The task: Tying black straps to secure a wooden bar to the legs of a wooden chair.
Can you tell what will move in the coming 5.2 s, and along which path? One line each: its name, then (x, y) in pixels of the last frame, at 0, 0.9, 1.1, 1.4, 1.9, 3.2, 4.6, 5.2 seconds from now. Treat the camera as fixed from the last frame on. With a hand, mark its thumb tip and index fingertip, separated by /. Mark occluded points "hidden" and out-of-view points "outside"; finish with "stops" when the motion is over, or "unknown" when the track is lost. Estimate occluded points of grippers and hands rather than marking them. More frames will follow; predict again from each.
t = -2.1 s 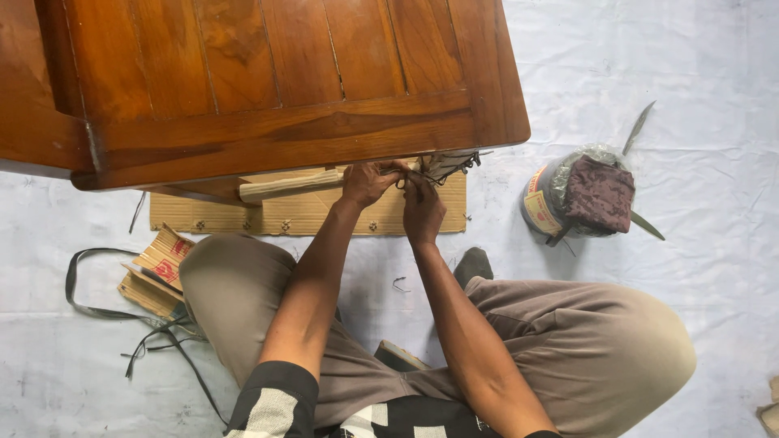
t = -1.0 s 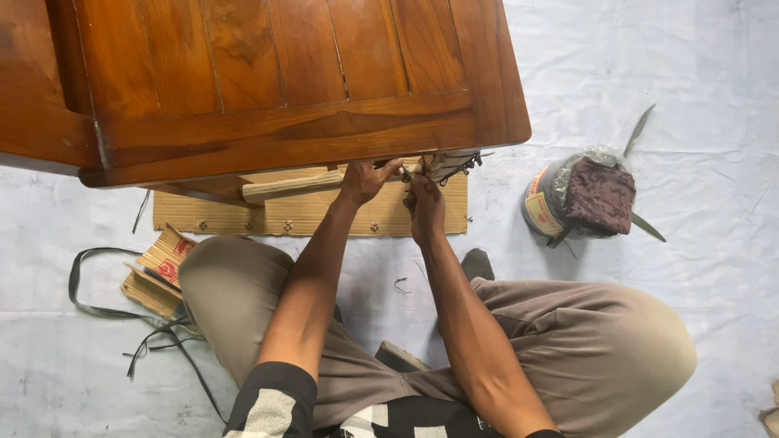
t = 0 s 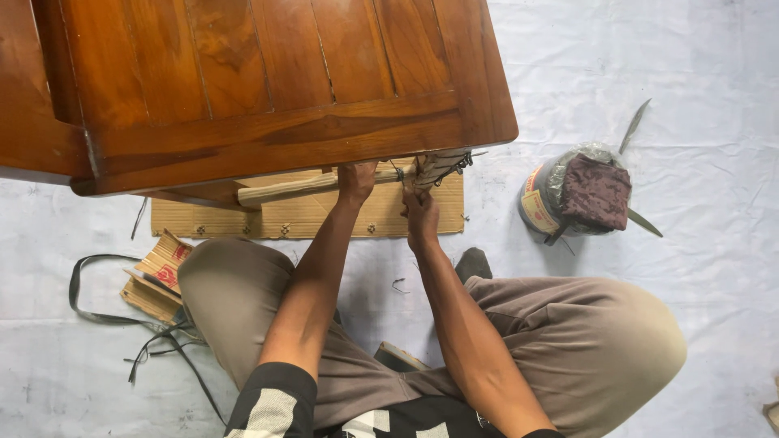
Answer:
left hand: (390, 162)/(386, 162) (414, 166)/(398, 172) (398, 180)/(394, 175) (395, 186)/(399, 175) (400, 185)/(404, 178) (402, 182)/(402, 179) (393, 190)/(395, 182) (395, 186)/(396, 181)
right hand: (404, 189)/(405, 195) (399, 187)/(400, 179) (403, 183)/(404, 182) (403, 183)/(404, 184) (405, 183)/(412, 186) (402, 190)/(402, 183) stops

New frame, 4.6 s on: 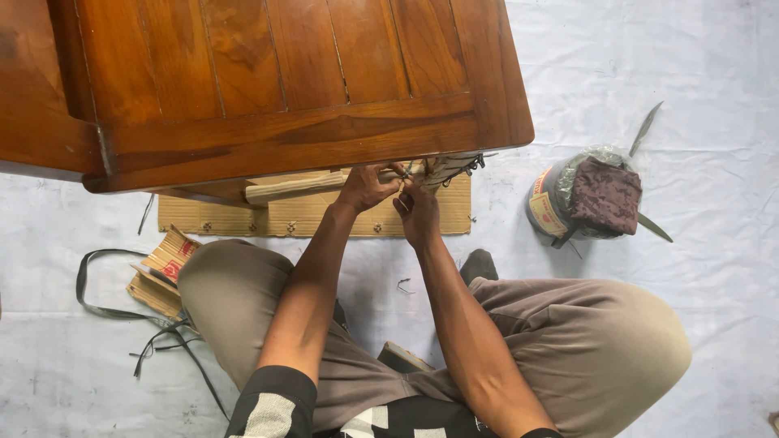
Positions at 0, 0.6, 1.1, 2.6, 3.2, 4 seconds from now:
right hand: (406, 180)/(406, 177) (407, 180)/(407, 181) (407, 180)/(406, 178) (411, 187)/(410, 196) stops

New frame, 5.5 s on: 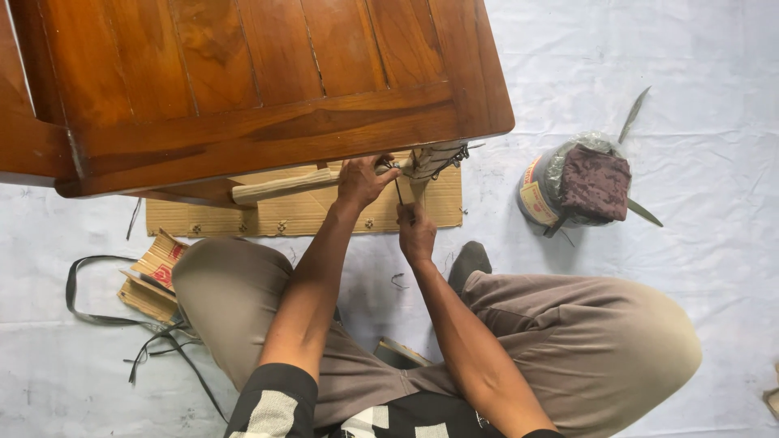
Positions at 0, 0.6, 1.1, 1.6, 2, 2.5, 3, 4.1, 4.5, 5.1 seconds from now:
black strap: (397, 174) (384, 201) stops
black strap: hidden hidden hidden (255, 308) (255, 308) (242, 320) (223, 295) (353, 241) (364, 237) (359, 221)
left hand: (400, 173)/(392, 161) (388, 181)/(373, 165) (357, 244)/(354, 226) (299, 296)/(289, 288) (263, 362)/(258, 354) (219, 369)/(213, 354) (184, 359)/(163, 356) (327, 268)/(324, 263) (313, 226)/(307, 223) (325, 225)/(311, 202)
right hand: (399, 205)/(402, 211) (398, 241)/(399, 244) (375, 263)/(377, 264) (318, 295)/(322, 294) (271, 339)/(277, 336) (254, 337)/(261, 335) (204, 376)/(201, 373) (332, 273)/(334, 275) (351, 270)/(357, 276) (348, 238)/(345, 233)

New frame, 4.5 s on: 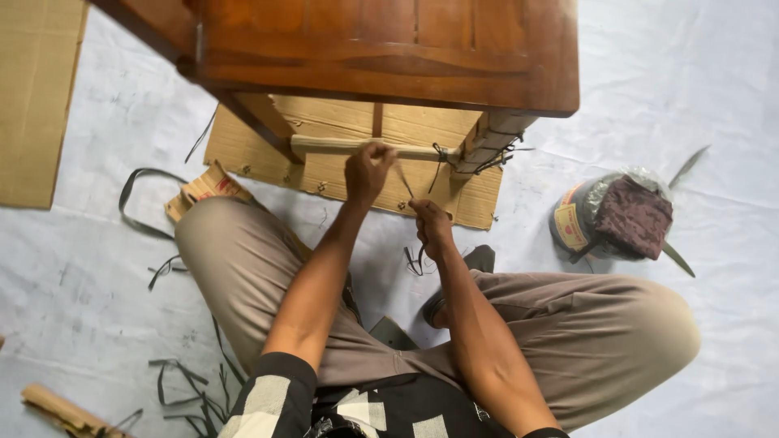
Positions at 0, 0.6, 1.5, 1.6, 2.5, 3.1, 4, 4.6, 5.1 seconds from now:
black strap: (414, 202) (412, 189) (403, 182) (404, 182) (403, 150) (404, 160) (402, 169) stops
left hand: (392, 154)/(387, 152) (397, 162)/(391, 139) (395, 143)/(387, 137) (394, 142)/(386, 136) (397, 146)/(392, 146) (399, 158)/(395, 143) (396, 148)/(392, 147) (398, 154)/(398, 147) (397, 157)/(400, 153)
right hand: (414, 202)/(418, 209) (417, 175)/(413, 175) (397, 163)/(401, 159) (400, 164)/(398, 161) (400, 131)/(397, 141) (424, 137)/(408, 141) (388, 163)/(389, 166) (390, 171)/(391, 171) (386, 165)/(384, 161)

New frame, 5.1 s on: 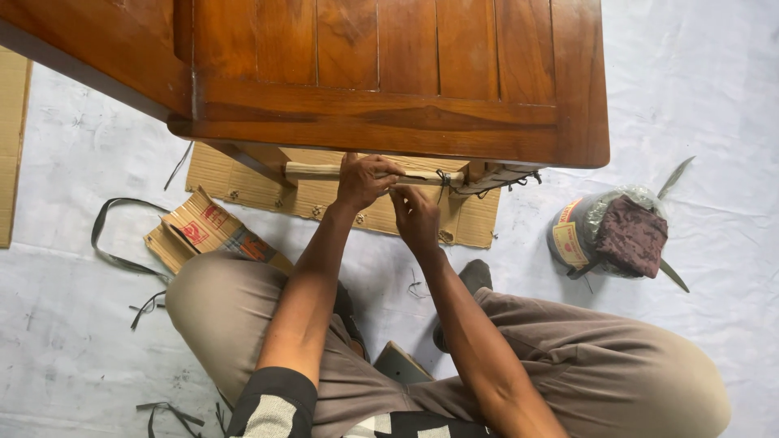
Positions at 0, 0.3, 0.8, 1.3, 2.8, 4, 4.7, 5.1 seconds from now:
left hand: (398, 179)/(401, 175) (398, 179)/(398, 176) (399, 181)/(402, 175) (395, 170)/(394, 167) (386, 170)/(384, 176) (388, 162)/(382, 163) (393, 168)/(390, 166) (396, 171)/(394, 169)
right hand: (392, 192)/(390, 189) (401, 183)/(395, 175) (405, 179)/(405, 179) (398, 178)/(395, 184) (401, 179)/(400, 182) (402, 189)/(399, 195) (406, 180)/(402, 180) (398, 180)/(396, 171)

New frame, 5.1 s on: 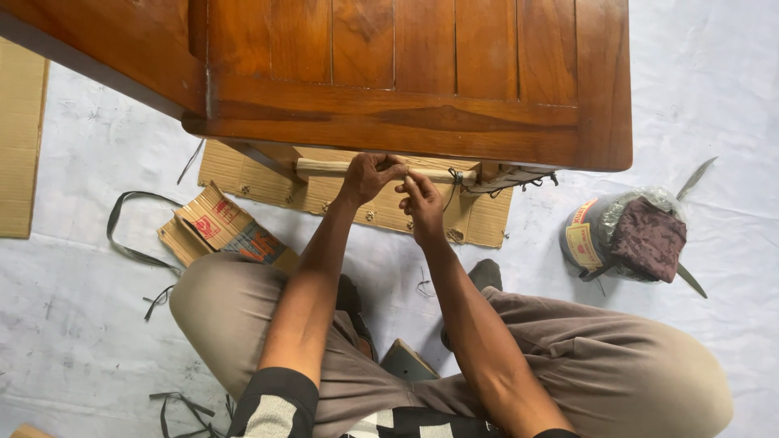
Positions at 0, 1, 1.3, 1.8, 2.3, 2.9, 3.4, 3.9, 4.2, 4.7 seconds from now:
right hand: (408, 179)/(406, 169) (408, 177)/(410, 172) (407, 179)/(406, 178) (404, 181)/(402, 178) (404, 180)/(404, 177) (404, 178)/(403, 173) (400, 182)/(404, 181) (398, 193)/(400, 197) (400, 198)/(401, 205) (400, 203)/(399, 212)

